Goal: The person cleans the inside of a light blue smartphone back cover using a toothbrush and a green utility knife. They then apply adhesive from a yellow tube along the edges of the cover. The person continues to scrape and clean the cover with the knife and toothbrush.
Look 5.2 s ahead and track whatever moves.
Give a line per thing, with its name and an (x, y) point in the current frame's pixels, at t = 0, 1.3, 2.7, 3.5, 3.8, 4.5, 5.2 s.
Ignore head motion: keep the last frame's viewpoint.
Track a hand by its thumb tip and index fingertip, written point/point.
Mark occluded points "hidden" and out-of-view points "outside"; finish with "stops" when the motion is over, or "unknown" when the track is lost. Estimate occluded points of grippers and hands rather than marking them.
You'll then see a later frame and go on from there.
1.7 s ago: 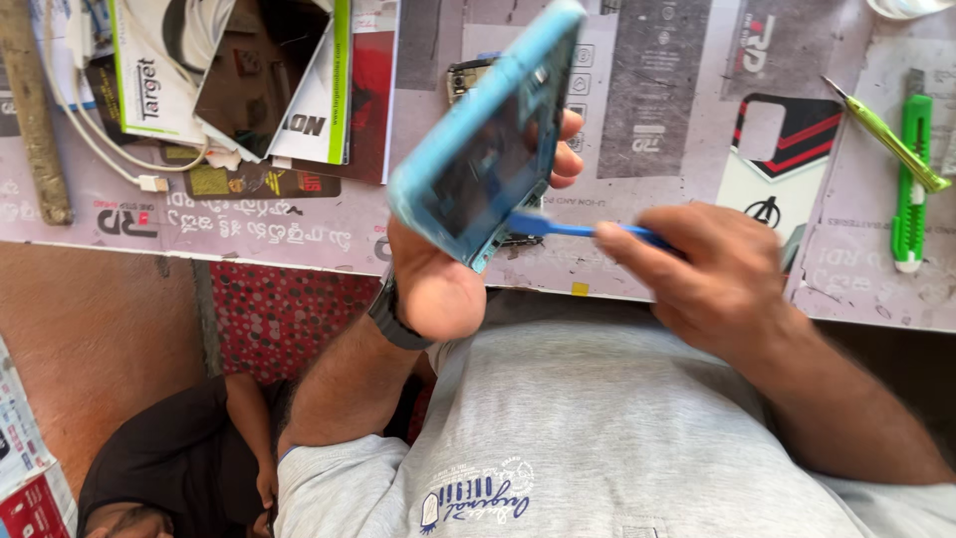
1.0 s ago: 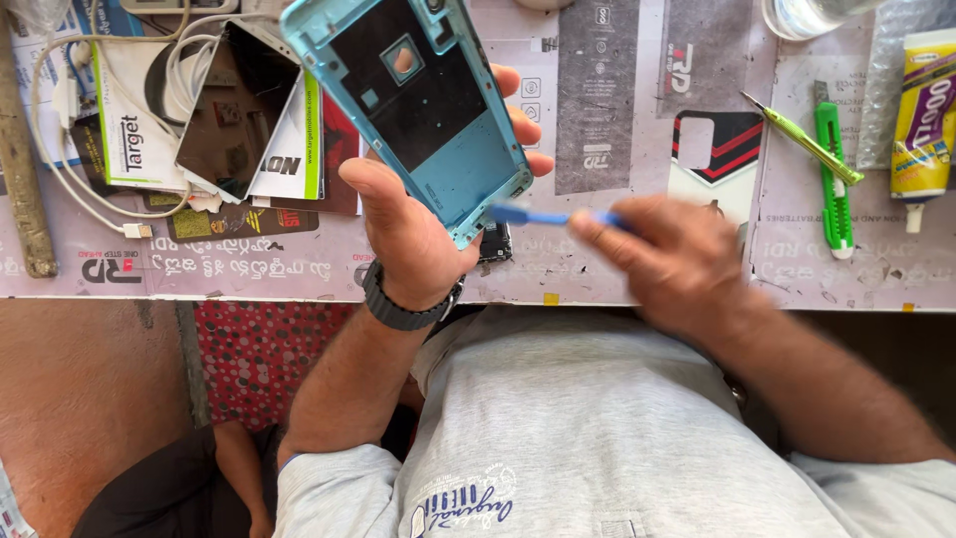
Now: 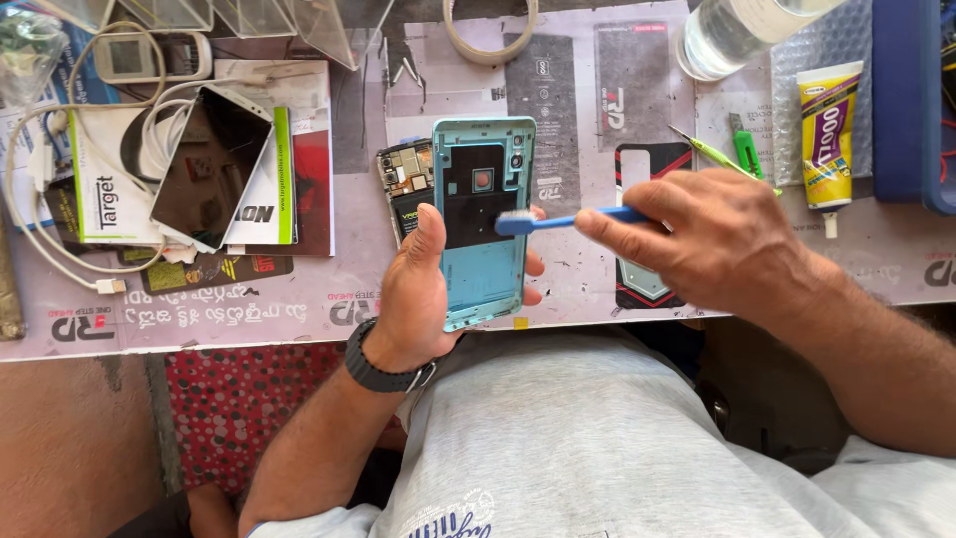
light blue phone back cover: (482, 221) (519, 227) (459, 202) (427, 222) (424, 218) (421, 231) (427, 229)
blue toothbrush: (597, 218) (631, 184) (643, 192) stops
left hand: (416, 207)/(514, 199) (459, 198)/(548, 205) (436, 225)/(504, 192) (384, 226)/(427, 148) (373, 211)/(416, 152) (421, 245)/(365, 131) (429, 241)/(366, 128)
right hand: (624, 225)/(578, 219) (666, 184)/(628, 177) (563, 271)/(560, 230) (470, 334)/(510, 216) (492, 338)/(521, 205) (534, 277)/(523, 246) (533, 276)/(526, 243)

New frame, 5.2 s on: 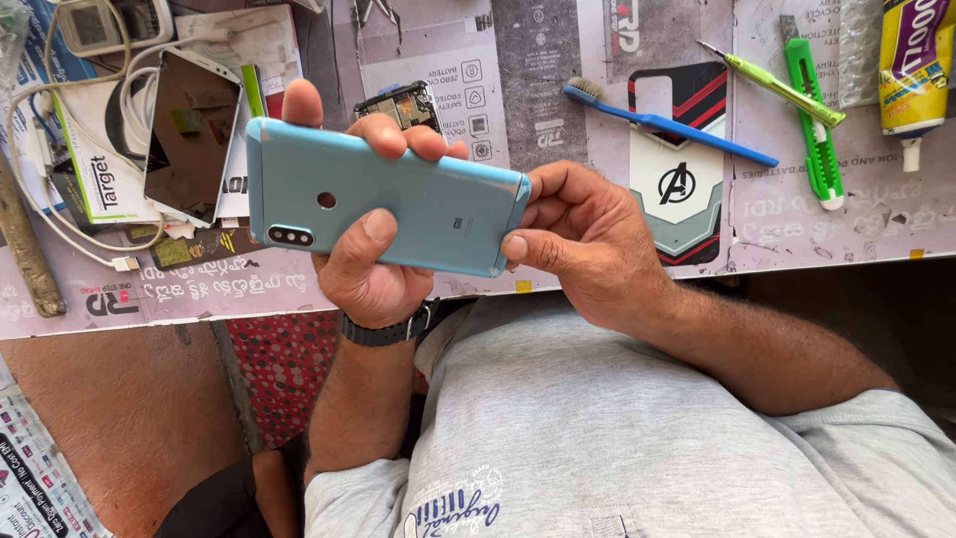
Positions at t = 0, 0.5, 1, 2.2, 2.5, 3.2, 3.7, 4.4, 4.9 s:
light blue phone back cover: (388, 197) (383, 181) (382, 176) (433, 166) (413, 171) (422, 182) (445, 174) (429, 232) (448, 245)
yellow and black Maxx Bond adhesive tube: hidden hidden hidden hidden outside (643, 173) (648, 170) (629, 333) (648, 321)
left hand: (386, 215)/(300, 80) (413, 198)/(393, 95) (421, 194)/(404, 85) (473, 199)/(466, 150) (478, 177)/(461, 137) (469, 176)/(467, 147) (490, 172)/(490, 106) (529, 281)/(459, 101) (550, 310)/(466, 145)

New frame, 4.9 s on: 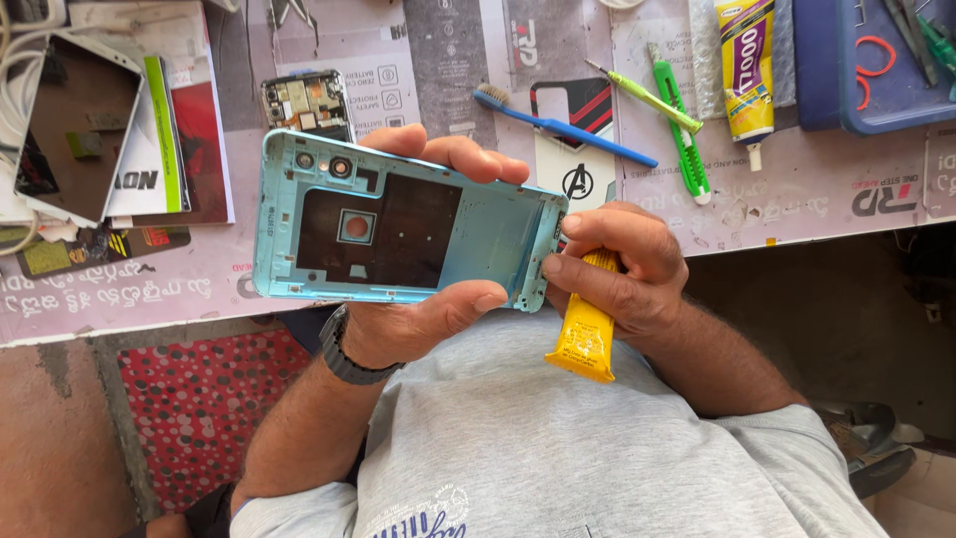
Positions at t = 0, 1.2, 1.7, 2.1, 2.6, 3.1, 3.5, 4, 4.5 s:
light blue phone back cover: (409, 221) (473, 158) (507, 181) stops
yellow and black Maxx Bond adhesive tube: (589, 314) (663, 174) (660, 185) (673, 188) (681, 183) (684, 179) (668, 170) (671, 167) (730, 166)
small black tube cap: hidden (602, 254) (562, 185) (584, 171) (579, 153) (589, 153) hidden hidden hidden
left hand: (501, 297)/(421, 147) (470, 145)/(426, 97) (563, 200)/(556, 178) (591, 172)/(575, 159) (571, 158)/(549, 183) (594, 126)/(552, 179) (592, 126)/(551, 161) (572, 133)/(529, 165) (566, 196)/(592, 197)
right hand: (532, 274)/(548, 265) (668, 179)/(628, 179) (657, 187)/(637, 149) (668, 184)/(652, 147) (674, 188)/(657, 141) (679, 189)/(665, 137) (672, 175)/(646, 126) (672, 173)/(651, 123) (770, 167)/(726, 133)

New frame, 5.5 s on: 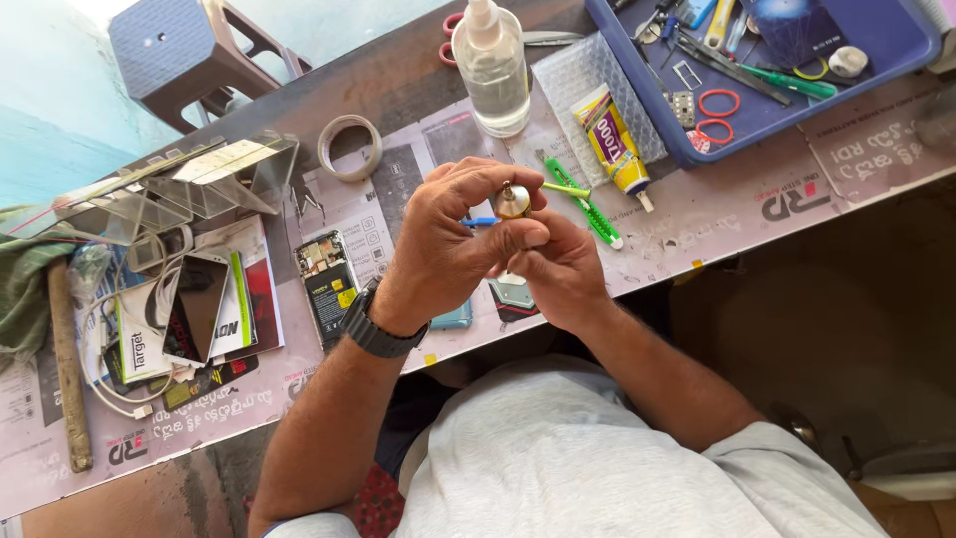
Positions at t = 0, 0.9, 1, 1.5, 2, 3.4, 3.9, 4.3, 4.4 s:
light blue phone back cover: (448, 291) (420, 250) (387, 227) (383, 206) (363, 211) (421, 249) (467, 276) (476, 298) (482, 294)
yellow and black Maxx Bond adhesive tube: (512, 209) (533, 215) (524, 217) (484, 248) (476, 246) (547, 225) (547, 252) (547, 264) (547, 267)
left hand: (546, 239)/(532, 182) (443, 253)/(405, 206) (379, 237)/(406, 201) (370, 211)/(360, 177) (391, 224)/(297, 205) (450, 287)/(360, 242) (449, 280)/(444, 250) (444, 305)/(460, 280) (443, 311)/(466, 284)
right hand: (522, 256)/(510, 209) (529, 253)/(509, 217) (518, 256)/(503, 218) (483, 284)/(466, 253) (484, 277)/(457, 250) (494, 258)/(517, 243) (503, 278)/(522, 261) (503, 292)/(520, 275) (502, 295)/(521, 275)

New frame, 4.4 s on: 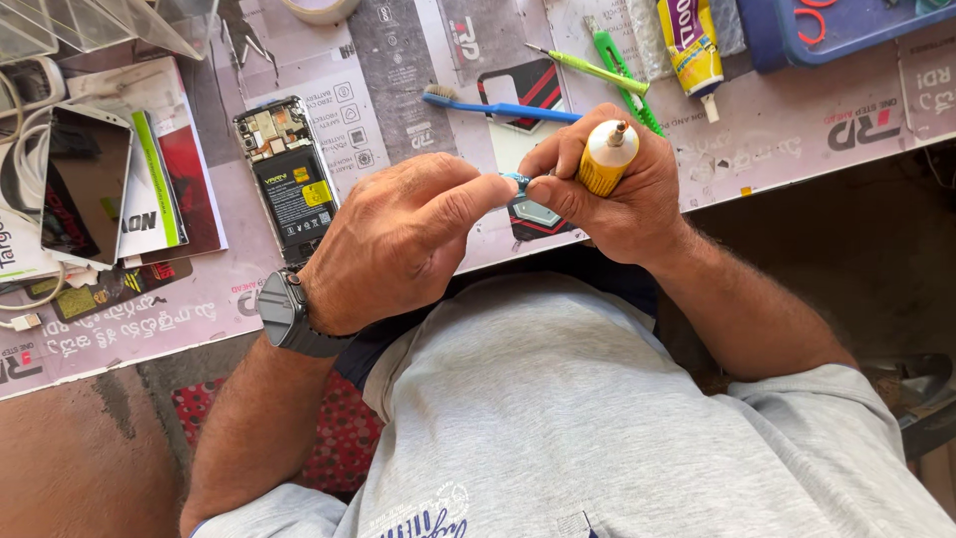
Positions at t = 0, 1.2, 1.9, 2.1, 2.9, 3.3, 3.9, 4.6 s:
light blue phone back cover: (508, 188) (471, 213) (420, 224) (433, 227) (437, 222) (443, 227) (432, 225) (455, 210)
yellow and black Maxx Bond adhesive tube: (606, 157) (618, 223) (580, 185) (567, 174) (545, 163) (538, 165) (536, 167) (600, 229)
left hand: (460, 213)/(505, 183) (481, 271)/(506, 231) (488, 277)/(517, 258) (495, 281)/(521, 261) (494, 274)/(518, 259) (481, 243)/(455, 193) (511, 263)/(477, 202) (486, 255)/(457, 192)
right hand: (538, 192)/(567, 167) (609, 249)/(607, 187) (559, 223)/(566, 172) (542, 212)/(550, 162) (519, 203)/(531, 162) (511, 207)/(521, 163) (508, 205)/(520, 164) (590, 251)/(590, 202)

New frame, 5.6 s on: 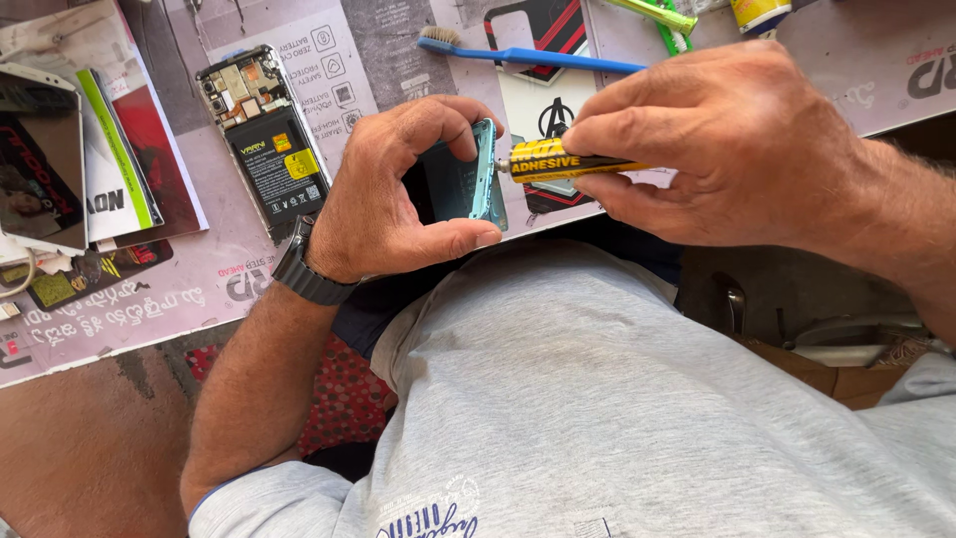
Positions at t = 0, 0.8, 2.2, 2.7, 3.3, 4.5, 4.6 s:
light blue phone back cover: (457, 179) (458, 180) (453, 181) (458, 179) (435, 187) (454, 190) (454, 190)
yellow and black Maxx Bond adhesive tube: (575, 158) (580, 143) (574, 168) (568, 138) (750, 116) (646, 90) (643, 89)
left hand: (491, 237)/(453, 163) (489, 234)/(451, 163) (497, 239)/(449, 164) (494, 237)/(449, 162) (499, 234)/(456, 162) outside/(534, 48) outside/(532, 58)
right hand: (594, 183)/(581, 140) (584, 167)/(580, 125) (591, 191)/(574, 152) (575, 157)/(566, 117) (806, 120)/(756, 101) (620, 142)/(676, 66) (612, 137)/(671, 69)

